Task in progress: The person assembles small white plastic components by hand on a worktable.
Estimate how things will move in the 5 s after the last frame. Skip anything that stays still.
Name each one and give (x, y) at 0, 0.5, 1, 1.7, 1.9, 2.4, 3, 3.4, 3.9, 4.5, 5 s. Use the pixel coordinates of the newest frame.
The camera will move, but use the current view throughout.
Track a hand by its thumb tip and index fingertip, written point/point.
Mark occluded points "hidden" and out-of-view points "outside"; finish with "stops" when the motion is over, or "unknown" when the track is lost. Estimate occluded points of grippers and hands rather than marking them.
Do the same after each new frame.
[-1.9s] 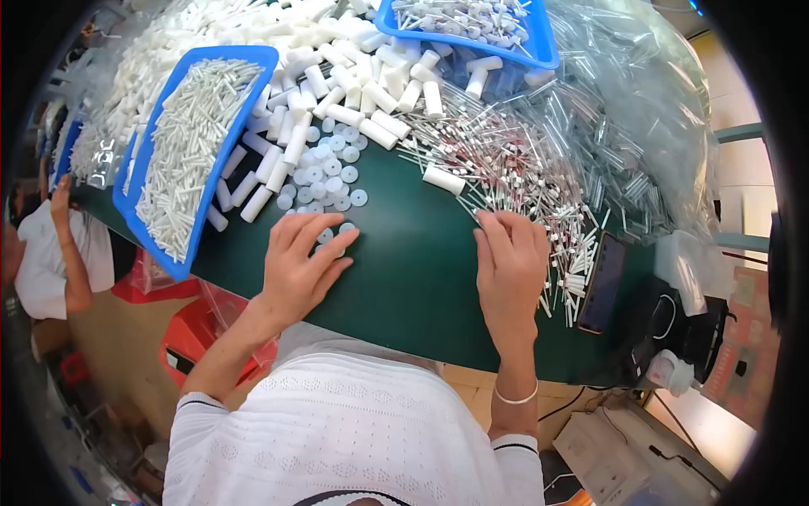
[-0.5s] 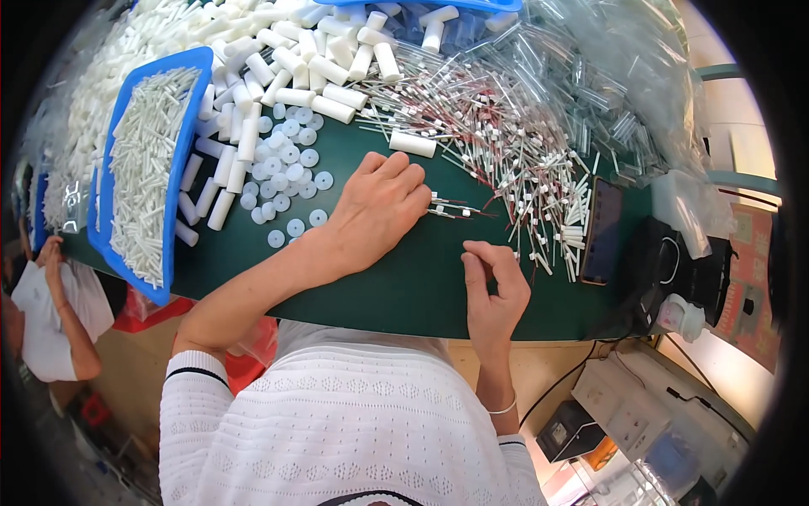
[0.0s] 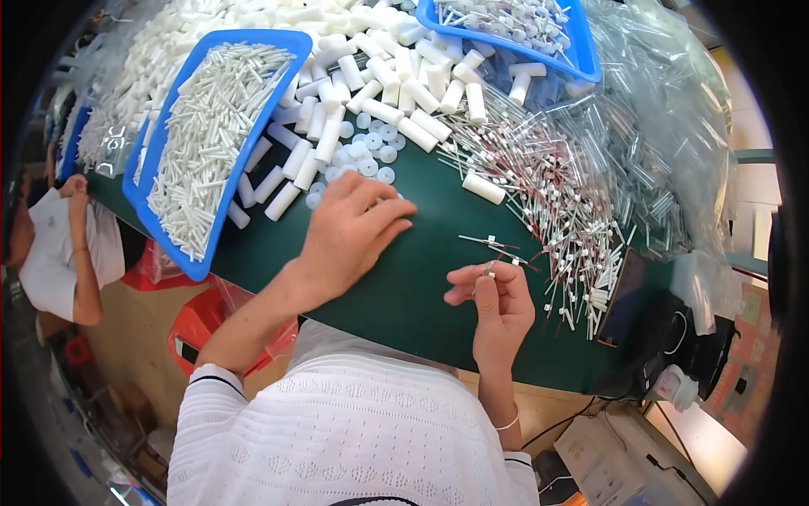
red-wired pin with white block: (488, 273) (449, 269) (442, 268) (444, 258) (445, 256) (447, 249) (457, 207) (460, 229) (477, 231) (473, 230) (438, 250)
translucent round plastic disc: hidden (416, 229) (423, 250) (422, 276) (413, 281) (461, 238) (477, 205) (477, 226) (494, 230) (486, 227) (447, 249)
thin white sleeve tube: hidden hidden hidden hidden hidden hidden (369, 214) (411, 204) (415, 208) (438, 228) (426, 252)
left hand: (402, 226)/(405, 211) (401, 231)/(420, 213) (409, 254)/(426, 232) (412, 289)/(419, 267) (348, 232)/(354, 214) (239, 118)/(242, 112) (358, 187)/(370, 177) (396, 179)/(396, 158) (391, 188)/(393, 170) (428, 237)/(442, 222) (424, 258)/(426, 249)
right hand: (484, 279)/(477, 271) (448, 278)/(444, 279) (442, 274)/(443, 278) (421, 287)/(410, 276) (415, 286)/(405, 278) (469, 240)/(448, 224) (495, 212)/(477, 188) (492, 234)/(478, 208) (508, 240)/(496, 213) (497, 234)/(488, 214) (436, 255)/(442, 261)

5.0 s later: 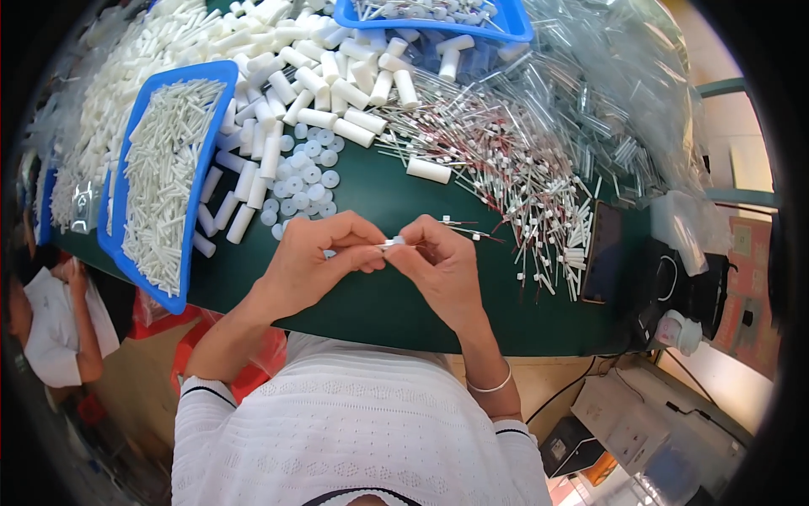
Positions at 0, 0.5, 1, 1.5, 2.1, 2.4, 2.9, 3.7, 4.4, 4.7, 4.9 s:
red-wired pin with white block: (477, 235) (462, 241) (450, 233) (449, 233) (450, 231) (444, 247) (416, 245) (406, 257) (404, 257) (400, 249) (396, 247)
red-wired pin with white block: (447, 220) (447, 220) (447, 220) (447, 220) (444, 225) (427, 218) stops
left hand: (377, 253)/(377, 244) (410, 51)/(402, 25) (431, 263)/(423, 248) (427, 249)/(419, 241) (416, 250)/(412, 244) (410, 268)/(409, 262) (331, 185)/(333, 169) (362, 234)/(376, 209) (365, 248)/(373, 208) (368, 251)/(375, 211) (368, 257)/(374, 219)
right hand: (387, 248)/(397, 253) (476, 248)/(477, 239) (473, 254)/(479, 250) (496, 255)/(501, 251) (466, 258)/(464, 245) (438, 254)/(426, 238) (416, 252)/(415, 255) (407, 263)/(412, 273) (404, 265)/(409, 271) (396, 259)/(402, 256) (395, 258)/(400, 248)

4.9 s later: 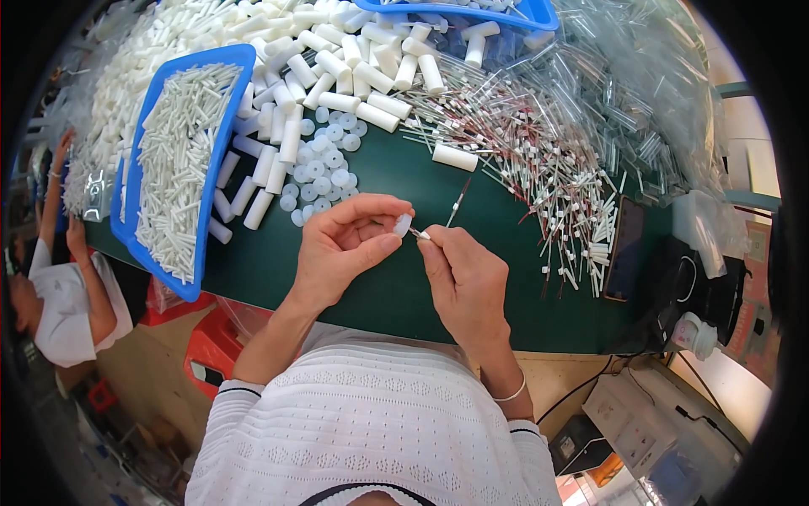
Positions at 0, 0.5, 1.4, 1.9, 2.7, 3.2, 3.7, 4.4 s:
red-wired pin with white block: (423, 235) (424, 244) (436, 255) (437, 208) (423, 226) (412, 253) hidden hidden
red-wired pin with white block: (455, 206) (455, 206) (455, 206) (455, 206) (455, 206) (455, 206) (457, 204) (415, 232)
translucent round plastic disc: (402, 225) (412, 238) (442, 232) (453, 199) (436, 222) (421, 247) hidden hidden
thin white sleeve tube: hidden hidden hidden (365, 204) (408, 226) (406, 254) hidden hidden
left hand: (394, 245)/(401, 206) (408, 257)/(412, 226) (196, 120)/(197, 107) (363, 223)/(368, 200) (399, 233)/(404, 220) (403, 258)/(407, 258) (350, 18)/(349, 4) (379, 205)/(393, 181)
right hand: (421, 246)/(427, 236) (419, 248)/(426, 242) (435, 257)/(430, 238) (427, 217)/(432, 205) (426, 244)/(443, 191) (420, 259)/(422, 237) (462, 212)/(475, 213) (418, 240)/(410, 239)

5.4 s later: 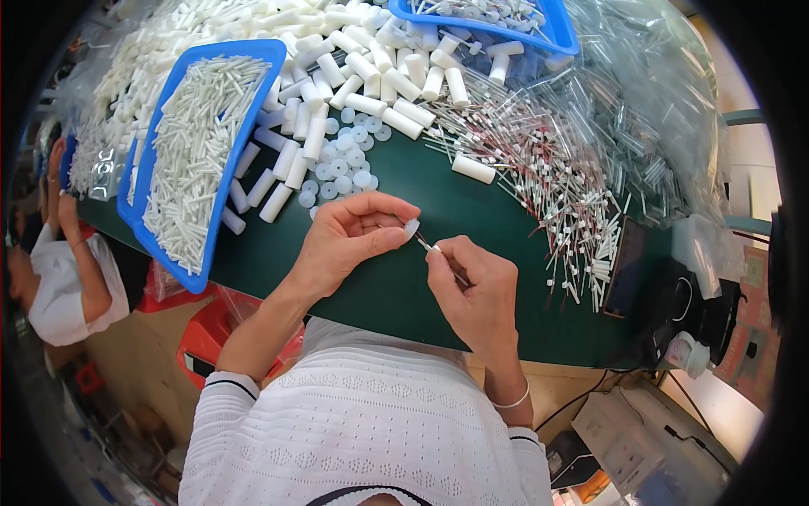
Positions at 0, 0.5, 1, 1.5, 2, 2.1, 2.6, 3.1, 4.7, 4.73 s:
red-wired pin with white block: (434, 249) (430, 246) (434, 237) (439, 228) (444, 219) (445, 214) (454, 223) (435, 237) hidden hidden
translucent round plastic disc: (411, 228) (416, 238) (405, 256) (410, 260) (463, 214) (466, 209) (470, 219) (445, 234) hidden hidden
thin white sleeve tube: hidden hidden hidden hidden (343, 160) (388, 207) (402, 219) (424, 236) hidden hidden
blue tray of assembled parts: (484, 16) (484, 16) (484, 16) (484, 16) (484, 16) (484, 16) (484, 16) (484, 16) outside outside
left hand: (401, 234)/(410, 207) (407, 250)/(415, 222) (400, 274)/(407, 246) (229, 110)/(226, 102) (332, 178)/(334, 155) (374, 224)/(383, 204) (388, 228)/(396, 214) (414, 240)/(417, 239) (441, 29)/(446, 11) (444, 28)/(449, 11)
right hand: (435, 257)/(438, 259) (427, 256)/(433, 247) (408, 260)/(396, 257) (410, 268)/(401, 250) (468, 221)/(460, 187) (468, 220)/(460, 184) (471, 231)/(466, 199) (433, 248)/(439, 238) (524, 43)/(524, 31) (521, 45)/(521, 34)

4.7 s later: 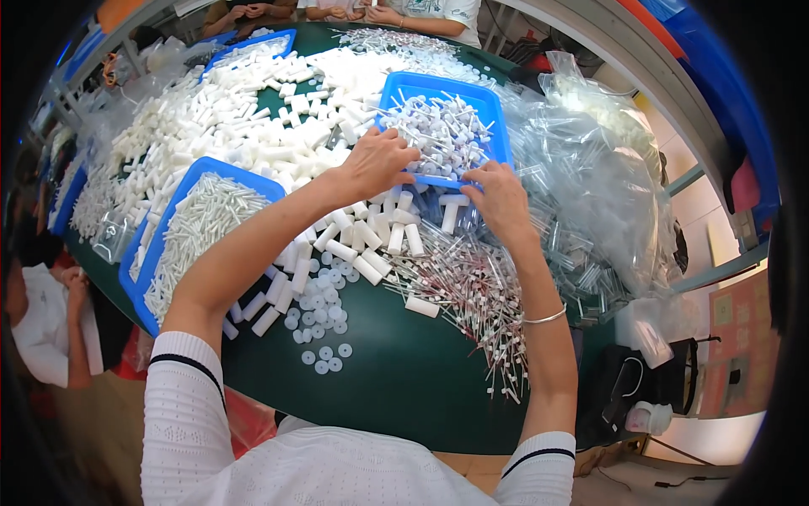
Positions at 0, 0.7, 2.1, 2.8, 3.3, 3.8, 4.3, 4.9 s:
red-wired pin with white block: hidden hidden hidden hidden (463, 310) (383, 358) (398, 347) (391, 362)
thick white cylinder: (422, 306) (422, 306) (422, 306) (397, 341) hidden hidden hidden hidden
blue tray of assembled parts: (442, 130) (434, 130) (424, 184) stops
left hand: (408, 178)/(413, 161) (438, 126)/(457, 115) (385, 345)/(394, 310) (383, 347)/(390, 333) (322, 136)/(313, 111) (364, 362)/(368, 353) (346, 309)/(354, 294) (355, 340)/(371, 324)
right hand: (469, 189)/(470, 178) (456, 196)/(456, 187) (450, 324)/(444, 307) (473, 341)/(474, 341) (464, 316)/(460, 302) (390, 367)/(386, 352) (399, 352)/(395, 352) (395, 370)/(399, 370)

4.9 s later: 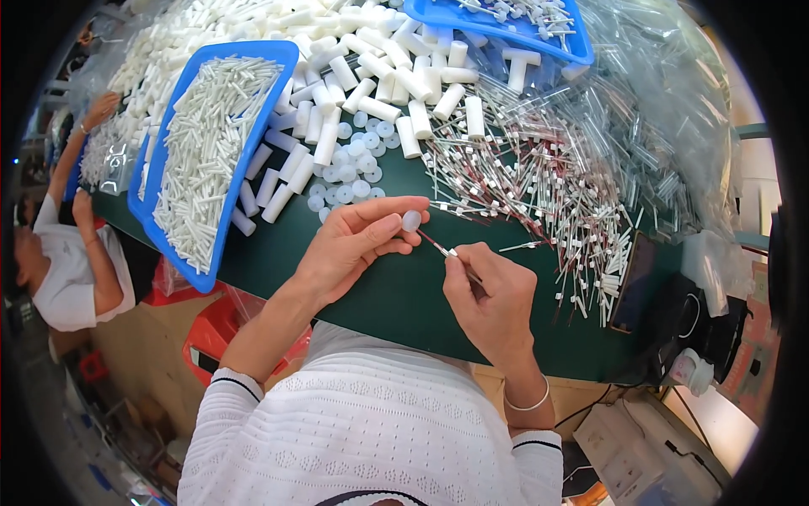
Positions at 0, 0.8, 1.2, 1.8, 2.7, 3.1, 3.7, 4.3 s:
red-wired pin with white block: (447, 252) (432, 244) hidden hidden (454, 223) (429, 257) (414, 217) hidden
red-wired pin with white block: (526, 245) (526, 245) (526, 245) (526, 245) (526, 245) (526, 245) (529, 244) (537, 280)
translucent round plastic disc: (411, 220) (421, 238) (422, 260) (420, 254) (468, 223) (438, 253) (425, 214) hidden
thin white sleeve tube: hidden hidden hidden hidden (410, 218) (421, 258) (398, 214) hidden
left hand: (401, 221)/(422, 201) (411, 244)/(421, 225) (409, 266)/(422, 244) (252, 89)/(250, 81) (401, 229)/(413, 216) (403, 259)/(414, 246) (404, 223)/(406, 218) (410, 58)/(415, 53)
right hand: (452, 262)/(458, 263) (430, 254)/(435, 247) (426, 259)/(413, 265) (419, 267)/(406, 244) (468, 233)/(472, 207) (430, 263)/(437, 251) (530, 252)/(533, 240) (545, 290)/(549, 284)

